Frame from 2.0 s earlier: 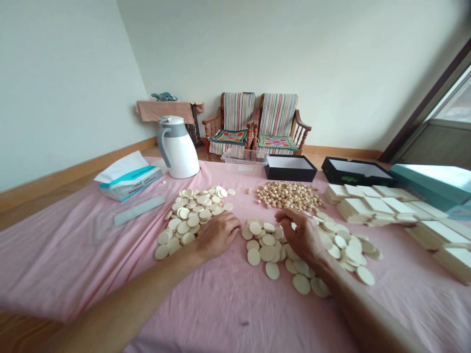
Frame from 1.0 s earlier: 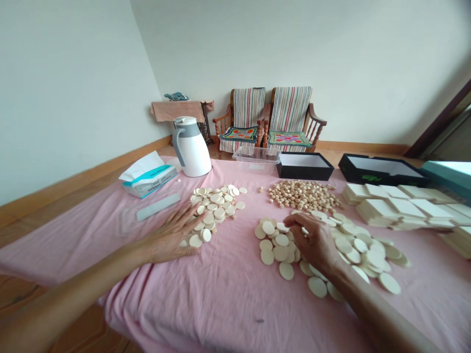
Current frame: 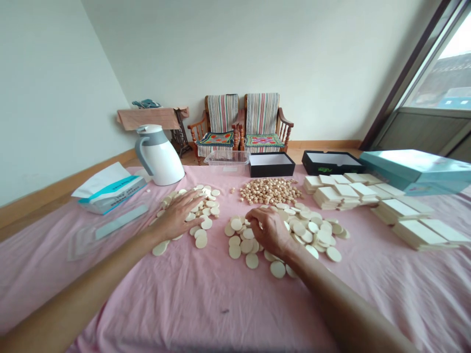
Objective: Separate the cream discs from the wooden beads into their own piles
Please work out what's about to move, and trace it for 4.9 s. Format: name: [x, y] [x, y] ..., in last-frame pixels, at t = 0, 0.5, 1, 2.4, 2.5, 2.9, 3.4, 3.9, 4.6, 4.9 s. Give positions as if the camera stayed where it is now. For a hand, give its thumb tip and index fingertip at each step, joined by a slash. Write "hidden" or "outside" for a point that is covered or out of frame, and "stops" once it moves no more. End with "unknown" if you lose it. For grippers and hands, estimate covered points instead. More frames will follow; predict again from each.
larger pile of cream discs: [287, 236] [288, 242] [287, 243] [286, 245] [286, 244] [286, 246] [301, 250] [306, 233] [303, 243] [311, 244]
left hand: [206, 220]/[208, 198] [279, 236]/[274, 210] [292, 236]/[282, 215] [251, 276]/[251, 222] [250, 276]/[249, 222] [251, 273]/[251, 219] [281, 270]/[276, 216] [278, 269]/[281, 218] [271, 277]/[282, 218] [290, 279]/[300, 220]
right hand: [256, 221]/[247, 223] [304, 202]/[296, 205] [307, 209]/[297, 212] [283, 213]/[286, 216] [280, 211]/[283, 215] [263, 222]/[258, 220] [277, 224]/[272, 221] [280, 267]/[276, 271] [232, 328]/[215, 297] [232, 326]/[215, 294]

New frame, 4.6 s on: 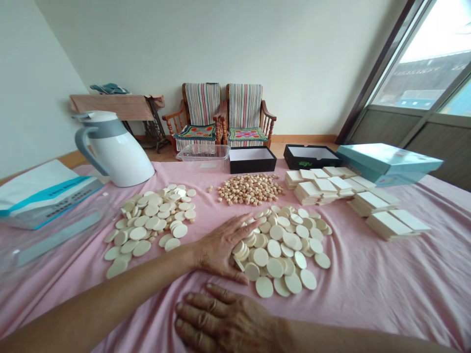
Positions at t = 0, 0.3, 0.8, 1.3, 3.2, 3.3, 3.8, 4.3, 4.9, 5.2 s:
larger pile of cream discs: [283, 247] [290, 247] [305, 246] [304, 244] [303, 244] [303, 244] [301, 247] [306, 245] [304, 244] [297, 241]
left hand: [247, 292]/[261, 221] [268, 292]/[279, 222] [298, 286]/[309, 224] [282, 232]/[289, 208] [281, 203]/[295, 202] [271, 201]/[285, 200] [205, 240]/[217, 233] [193, 249]/[205, 241] [193, 249]/[204, 243] [193, 250]/[202, 246]
right hand: outside/[177, 329] outside/[177, 327] outside/[179, 329] [205, 350]/[182, 335] [200, 352]/[180, 335] outside/[179, 330] [210, 295]/[208, 280] [250, 246]/[248, 244] [267, 270]/[247, 252] [266, 265]/[251, 249]

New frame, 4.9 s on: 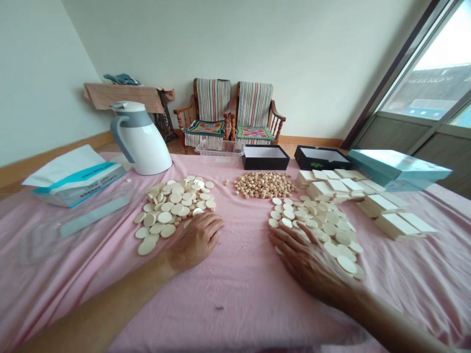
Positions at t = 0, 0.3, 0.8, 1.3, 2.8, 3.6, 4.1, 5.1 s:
smaller pile of cream discs: [173, 206] [173, 206] [173, 206] [181, 211] [177, 211] [166, 213] stops
larger pile of cream discs: [322, 233] [318, 229] [299, 226] stops
cream disc: hidden hidden hidden hidden hidden hidden [221, 227] [234, 236]
left hand: [217, 232]/[227, 228] [218, 234]/[225, 230] [193, 217]/[206, 212] [169, 201]/[173, 184] [212, 234]/[218, 220] [196, 205]/[200, 202] [189, 202]/[193, 197] [214, 232]/[218, 222]
right hand: [286, 255]/[267, 238] [286, 250]/[272, 235] [206, 213]/[207, 196] [171, 188]/[179, 182] [232, 230]/[228, 222] [228, 228]/[228, 233] [225, 233]/[219, 228] [236, 225]/[229, 228]

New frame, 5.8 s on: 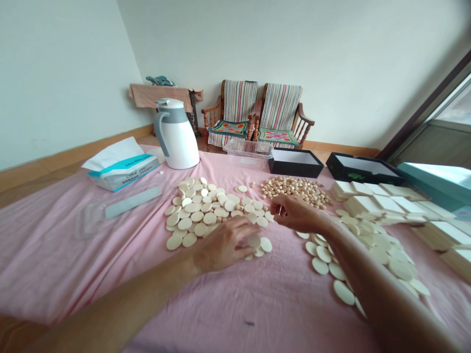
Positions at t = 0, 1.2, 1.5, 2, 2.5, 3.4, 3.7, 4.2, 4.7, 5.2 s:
cream disc: [258, 249] [267, 262] stops
cream disc: [266, 244] [283, 267] stops
cream disc: [242, 188] [242, 188] [242, 188] [242, 188] [240, 191] [248, 244] stops
cream disc: hidden hidden hidden hidden hidden [241, 191] [244, 190] [253, 257] stops
left hand: [260, 251]/[264, 234] [234, 208]/[239, 204] [227, 203]/[232, 198] [223, 198]/[227, 196] [222, 197]/[226, 197] [220, 197]/[225, 196] [221, 198]/[226, 198] [223, 199]/[227, 197] stops
right hand: [281, 217]/[276, 217] [271, 204]/[267, 204] [282, 187]/[277, 185] [247, 193]/[239, 188] [241, 192]/[238, 188] [244, 194]/[236, 188] [246, 194]/[240, 191] [275, 213]/[269, 210] [283, 217]/[276, 213] [272, 221]/[265, 214]

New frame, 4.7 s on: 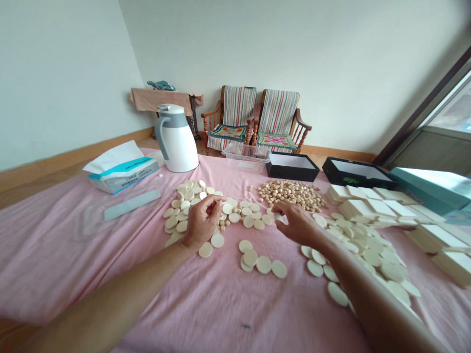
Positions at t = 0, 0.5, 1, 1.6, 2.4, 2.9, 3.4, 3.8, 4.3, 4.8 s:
right hand: [279, 220]/[273, 216] [268, 224]/[261, 216] [262, 227]/[254, 221] [255, 228]/[246, 227] [273, 219]/[268, 215] [261, 228]/[256, 223] [264, 229]/[258, 225] [261, 221]/[253, 218] [262, 219]/[260, 217] [283, 185]/[278, 182]

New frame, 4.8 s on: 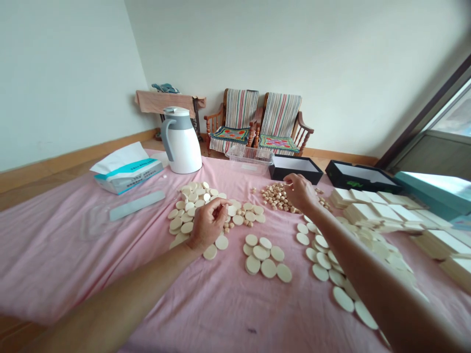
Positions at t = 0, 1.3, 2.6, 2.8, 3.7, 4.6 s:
right hand: [287, 188]/[282, 185] [252, 217]/[243, 203] [276, 221]/[267, 215] [277, 220]/[268, 217] [275, 200]/[270, 198] [263, 209]/[261, 209]

